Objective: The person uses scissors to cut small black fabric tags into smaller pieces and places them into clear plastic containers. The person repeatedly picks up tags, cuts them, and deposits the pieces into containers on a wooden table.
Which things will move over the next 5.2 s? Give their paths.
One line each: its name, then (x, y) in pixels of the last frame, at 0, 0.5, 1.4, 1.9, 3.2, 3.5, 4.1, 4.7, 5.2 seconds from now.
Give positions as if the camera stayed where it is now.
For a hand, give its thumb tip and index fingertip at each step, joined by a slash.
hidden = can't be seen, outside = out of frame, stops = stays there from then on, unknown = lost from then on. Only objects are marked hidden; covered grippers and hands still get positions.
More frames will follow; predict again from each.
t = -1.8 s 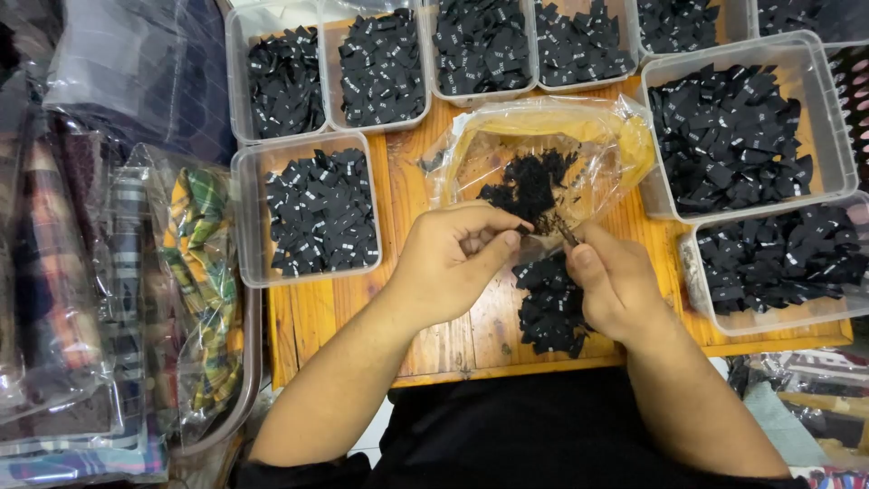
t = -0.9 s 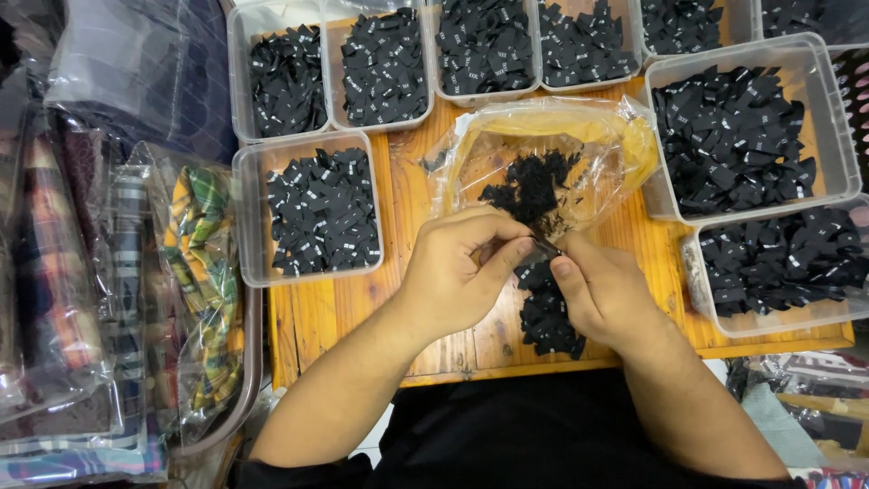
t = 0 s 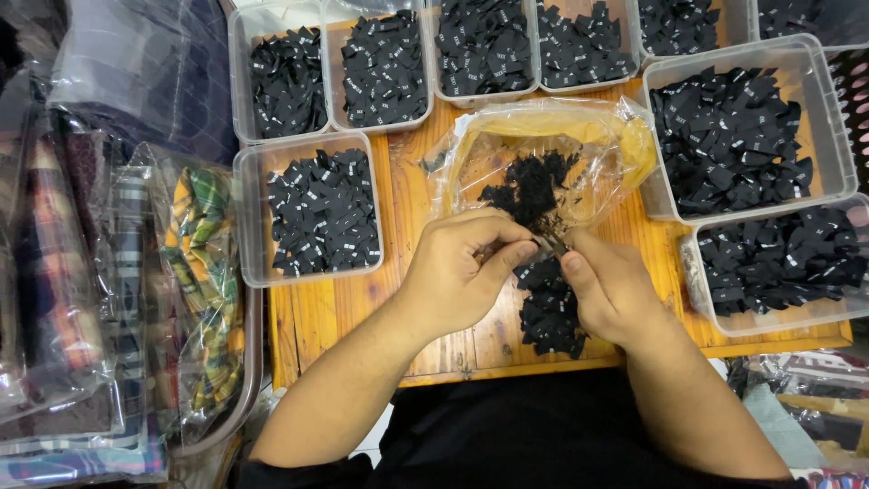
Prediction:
pink-handled thread snips: (561, 247) (552, 253) (595, 245) (610, 232) (595, 231) (584, 240) (609, 243) (620, 249) (622, 249)
small black fabric tag: (538, 243) (537, 244) (537, 247) (518, 214) (476, 80) hidden hidden hidden hidden
left hand: (531, 237)/(538, 244) (533, 244)/(537, 254) (538, 256)/(542, 207) (516, 225)/(529, 204) (495, 84)/(487, 61) (519, 184)/(525, 177) (502, 328)/(503, 317) (509, 337)/(525, 312) (520, 314)/(529, 303)
right hand: (573, 250)/(565, 270) (564, 256)/(559, 275) (551, 246)/(552, 238) (568, 236)/(565, 241) (572, 240)/(594, 206) (550, 243)/(575, 184) (564, 234)/(593, 214) (581, 232)/(587, 220) (578, 231)/(583, 222)

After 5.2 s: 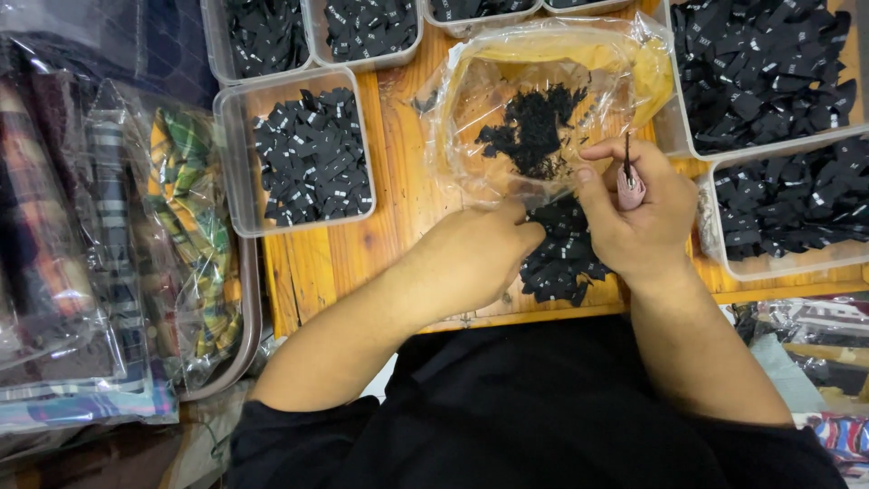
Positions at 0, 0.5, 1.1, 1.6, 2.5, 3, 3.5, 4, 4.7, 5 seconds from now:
pink-handled thread snips: (630, 182) (624, 185) (614, 209) (626, 208) (621, 194) (605, 193) (557, 196) (549, 192) (547, 187) (547, 185)
small black fabric tag: hidden hidden (537, 205) (554, 197) (550, 194) (545, 181) (536, 166) stops
left hand: (519, 256)/(530, 245) (507, 248)/(508, 249) (516, 207)/(528, 209) (534, 200)/(541, 180) (535, 192)/(541, 180) (534, 177)/(538, 164) (524, 168)/(528, 157) (526, 166)/(527, 158) (527, 159)/(534, 156) (527, 157)/(533, 154)
right hand: (583, 164)/(588, 152) (579, 166)/(583, 154) (575, 229)/(557, 216) (565, 218)/(565, 207) (565, 195)/(564, 189) (564, 187)/(558, 180) (567, 197)/(545, 229) (562, 190)/(546, 229) (560, 179)/(551, 227) (560, 181)/(554, 226)

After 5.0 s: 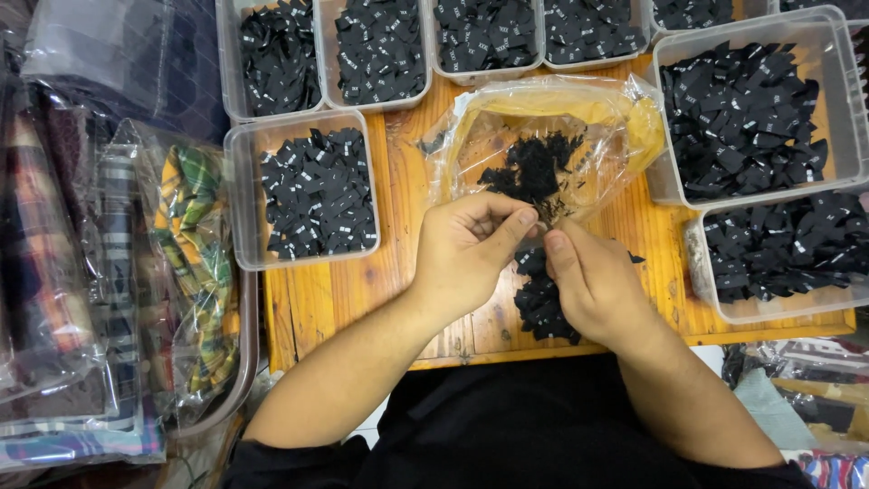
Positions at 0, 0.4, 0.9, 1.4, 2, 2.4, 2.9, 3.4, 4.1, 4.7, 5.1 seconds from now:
pink-handled thread snips: (547, 231) (615, 232) (607, 241) (609, 241) (611, 238) (616, 237) (618, 238) (604, 262) (609, 249) (614, 239) (612, 239)
small black fabric tag: (539, 213) (539, 215) (542, 229) (542, 223) (548, 240) (555, 239) (553, 237) (538, 227) (540, 228) (552, 235) (529, 220)
left hand: (530, 206)/(536, 204) (532, 229)/(541, 204) (524, 249)/(550, 215) (532, 232)/(546, 216) (541, 245)/(541, 247) (552, 246)/(558, 232) (540, 231)/(541, 221) (525, 223)/(530, 223) (526, 221)/(530, 221) (541, 233)/(542, 228) (522, 219)/(528, 217)
right hand: (561, 228)/(554, 270) (574, 229)/(576, 200) (561, 234)/(552, 210) (564, 233)/(558, 215) (563, 243)/(557, 230) (562, 237)/(565, 235) (567, 236)/(568, 228) (559, 249)/(553, 227) (555, 239)/(557, 221) (560, 235)/(563, 230) (563, 229)/(563, 229)

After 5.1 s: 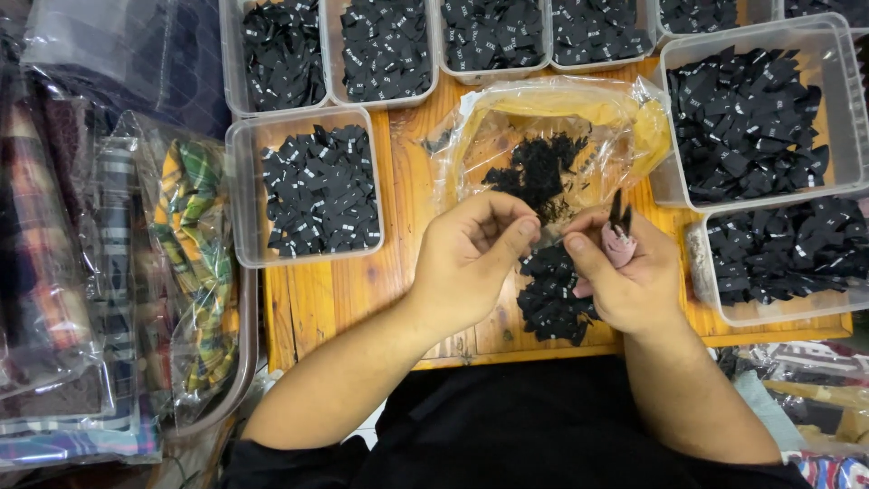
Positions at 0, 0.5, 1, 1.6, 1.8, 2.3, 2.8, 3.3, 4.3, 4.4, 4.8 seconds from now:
pink-handled thread snips: (618, 240) (560, 241) (560, 241) (557, 234) (557, 233) (557, 233) (558, 228) (585, 205) (617, 202) stops
small black fabric tag: (536, 220) (515, 210) (518, 208) (516, 203) (517, 202) (517, 200) (520, 202) (520, 183) hidden hidden hidden
left hand: (530, 219)/(536, 217) (501, 208)/(516, 213) (506, 209)/(519, 214) (507, 203)/(517, 206) (510, 207)/(520, 210) (507, 201)/(518, 204) (514, 204)/(523, 205) (509, 194)/(513, 172) (515, 185)/(532, 169) (544, 243)/(570, 230) (551, 275)/(552, 263)
right hand: (569, 229)/(568, 229) (556, 244)/(545, 243) (556, 242)/(545, 245) (558, 237)/(551, 242) (558, 238)/(550, 245) (560, 232)/(551, 246) (561, 228)/(550, 242) (595, 209)/(566, 218) (631, 202)/(597, 197) (636, 200)/(599, 195) (638, 202)/(601, 198)

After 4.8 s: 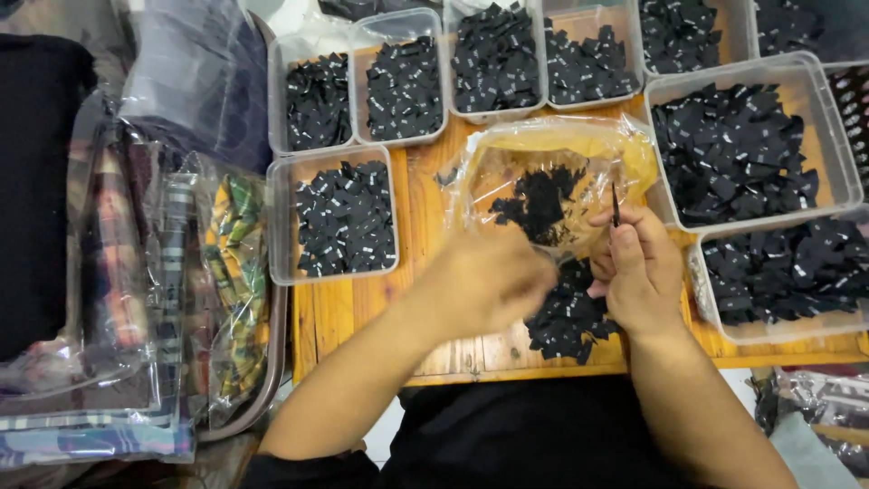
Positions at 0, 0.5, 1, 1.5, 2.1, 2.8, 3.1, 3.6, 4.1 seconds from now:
pink-handled thread snips: (616, 223) (612, 226) (609, 226) (607, 225) (603, 228) stops
left hand: (548, 289)/(550, 278) (462, 106)/(463, 94) (450, 97)/(464, 107) (390, 109)/(408, 93) (449, 117)/(455, 112) (448, 105)/(454, 103) (424, 101)/(440, 114) (404, 125)/(392, 115) (389, 141)/(394, 128)
right hand: (629, 223)/(597, 221) (621, 231)/(595, 227) (618, 233)/(590, 229) (614, 232)/(586, 231) (612, 231)/(583, 232) (615, 235)/(582, 238) (607, 243)/(581, 238) (613, 235)/(579, 240) (611, 231)/(579, 234)

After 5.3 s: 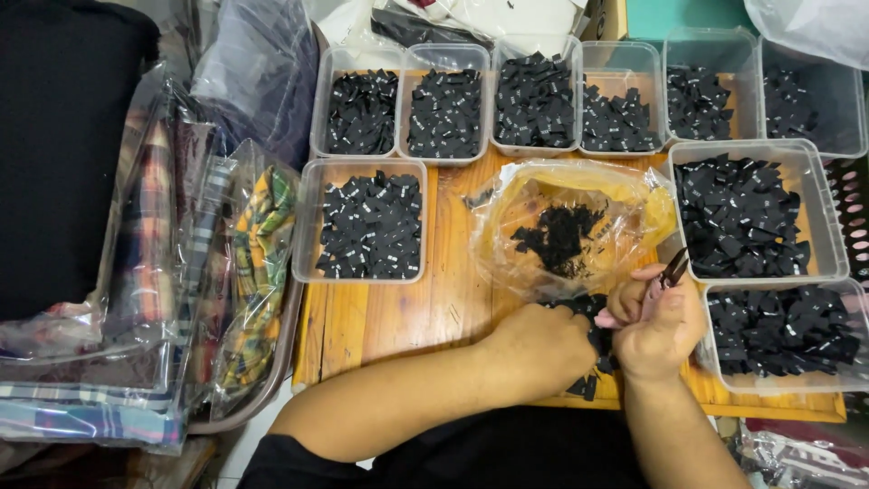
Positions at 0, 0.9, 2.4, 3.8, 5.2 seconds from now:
pink-handled thread snips: (660, 287) (666, 285) (662, 281) (662, 286) (612, 370)
left hand: (569, 353)/(568, 354) (506, 98)/(522, 97) (480, 109)/(482, 123) (552, 384)/(545, 330) (530, 350)/(541, 334)
right hand: (676, 298)/(640, 282) (683, 294)/(637, 281) (676, 291)/(634, 276) (686, 291)/(637, 276) (594, 374)/(594, 357)

